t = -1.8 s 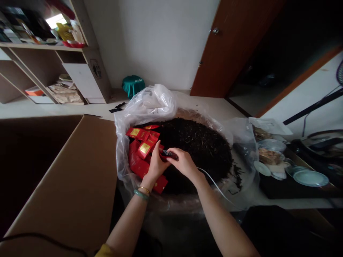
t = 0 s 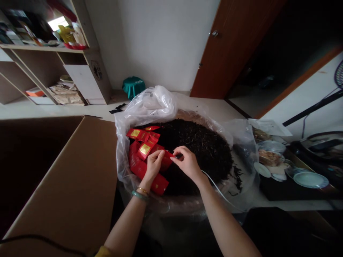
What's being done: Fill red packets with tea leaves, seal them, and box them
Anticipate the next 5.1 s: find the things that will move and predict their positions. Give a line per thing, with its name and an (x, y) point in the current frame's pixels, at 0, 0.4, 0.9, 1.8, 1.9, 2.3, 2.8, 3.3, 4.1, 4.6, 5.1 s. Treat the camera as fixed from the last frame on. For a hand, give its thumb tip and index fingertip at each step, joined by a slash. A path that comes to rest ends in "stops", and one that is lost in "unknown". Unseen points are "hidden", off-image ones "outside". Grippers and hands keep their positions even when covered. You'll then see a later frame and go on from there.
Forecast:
black corded heat sealer: hidden hidden hidden hidden hidden hidden hidden hidden (178, 159) (182, 152) (175, 154)
left hand: (165, 151)/(167, 154) (168, 153)/(169, 158) (167, 153)/(168, 158) (173, 158)/(172, 155) (171, 156)/(170, 156) (177, 166)/(173, 160) (179, 168)/(173, 162) (178, 166)/(173, 160) (174, 159)/(171, 156) (173, 159)/(172, 157) (174, 160)/(172, 158)
right hand: (172, 156)/(172, 156) (171, 158)/(171, 157) (171, 159)/(171, 158) (175, 154)/(173, 151) (174, 154)/(173, 151) (171, 154)/(172, 153) (172, 158)/(174, 160) (172, 157)/(174, 160) (177, 164)/(176, 151) (180, 157)/(181, 151) (172, 159)/(173, 150)

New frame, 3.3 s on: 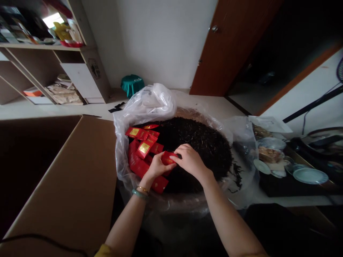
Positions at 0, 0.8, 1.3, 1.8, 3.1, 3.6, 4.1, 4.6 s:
black corded heat sealer: hidden (178, 157) (181, 150) (174, 153) (173, 155) (175, 153) (176, 153) (182, 147)
left hand: (177, 164)/(172, 158) (173, 158)/(170, 154) (172, 158)/(171, 156) (173, 159)/(171, 157) (169, 156)/(168, 152) (174, 160)/(171, 152) (175, 161)/(172, 158) (173, 158)/(169, 153)
right hand: (171, 156)/(173, 159) (176, 163)/(175, 149) (179, 155)/(180, 150) (171, 158)/(172, 148) (172, 159)/(172, 157) (172, 156)/(170, 151) (172, 157)/(172, 151) (176, 151)/(178, 142)

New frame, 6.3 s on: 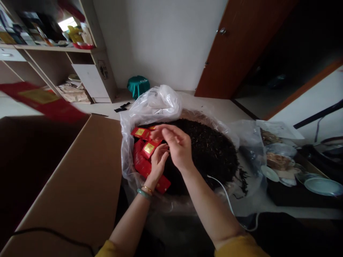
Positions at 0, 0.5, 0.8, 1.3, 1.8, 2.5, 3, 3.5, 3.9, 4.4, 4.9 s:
red tea packet with gold label: (163, 184) (163, 184) (162, 182) (160, 181) (173, 158) (169, 167) (174, 168) (185, 177) (194, 193) (197, 204) (195, 208)
left hand: (167, 150)/(166, 145) (158, 148)/(160, 148) (158, 150)/(161, 148) (160, 150)/(162, 148) (165, 153)/(159, 145) (174, 157)/(171, 167) (176, 161)/(176, 168) (177, 175)/(174, 177) (182, 189)/(180, 177) (179, 195)/(186, 181) (186, 197)/(188, 182)
right hand: (163, 131)/(157, 128) (164, 179)/(161, 175) (163, 181)/(163, 177) (162, 183)/(161, 175) (177, 165)/(174, 162) (179, 163)/(179, 150) (181, 163)/(180, 162) (182, 176)/(181, 173) (190, 190)/(185, 183) (194, 193)/(183, 187) (193, 196)/(180, 196)

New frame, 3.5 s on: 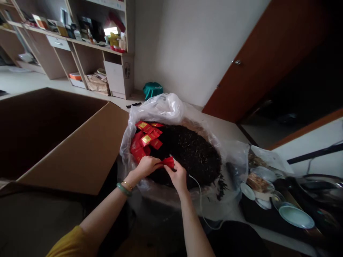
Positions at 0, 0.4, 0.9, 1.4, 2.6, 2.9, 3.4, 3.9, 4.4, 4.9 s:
red tea packet with gold label: (167, 163) (170, 174) (170, 182) (167, 183) (158, 164) (158, 162) (160, 157) stops
handful of dark tea leaves: hidden hidden hidden hidden hidden hidden (174, 159) (167, 152) (163, 153) hidden
left hand: (162, 164)/(160, 166) (163, 174)/(165, 165) (159, 180)/(168, 169) (165, 182)/(169, 171) (160, 165)/(157, 156) (160, 164)/(158, 154) (162, 160)/(160, 150) stops
right hand: (166, 164)/(166, 163) (169, 175)/(167, 170) (171, 176)/(164, 173) (169, 176)/(160, 178) (159, 176)/(160, 157) (161, 181)/(159, 168) (172, 162)/(170, 157) (167, 155)/(162, 149) (170, 150)/(166, 142) (171, 173)/(166, 163)

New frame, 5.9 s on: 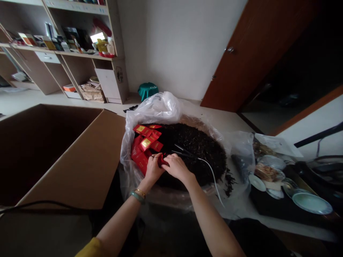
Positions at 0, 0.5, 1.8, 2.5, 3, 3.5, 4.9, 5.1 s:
left hand: (163, 165)/(162, 153) (168, 166)/(163, 155) (169, 161)/(163, 148) (166, 166)/(168, 154) (168, 158)/(165, 156) (172, 168)/(166, 154) stops
right hand: (163, 165)/(162, 165) (169, 157)/(168, 157) (163, 158)/(163, 159) (159, 163)/(165, 162) (168, 153)/(170, 158) (165, 162)/(166, 161) (174, 158)/(170, 157) (174, 150)/(173, 148)

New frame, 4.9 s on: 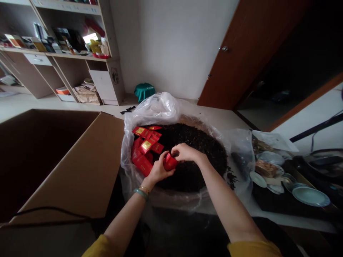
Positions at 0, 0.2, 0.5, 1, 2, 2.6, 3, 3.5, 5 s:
red tea packet with gold label: (170, 162) (169, 161) (167, 161) (167, 166) (164, 166) (168, 171) (166, 167) stops
black corded heat sealer: (188, 152) (188, 152) (188, 152) (188, 152) (188, 152) (188, 152) (188, 152) hidden (170, 155)
left hand: (174, 170)/(168, 152) (173, 168)/(166, 151) (172, 166)/(163, 150) (168, 158)/(168, 155) (162, 153)/(164, 156) (167, 157)/(165, 158) (173, 162)/(171, 160) (175, 166)/(173, 164) (173, 162)/(171, 161)
right hand: (176, 160)/(172, 159) (176, 151)/(175, 149) (172, 154)/(169, 149) (168, 159)/(173, 162) (167, 155)/(169, 157) (168, 156)/(168, 157) (167, 155)/(167, 155) (171, 149)/(169, 152) (171, 158)/(168, 153)

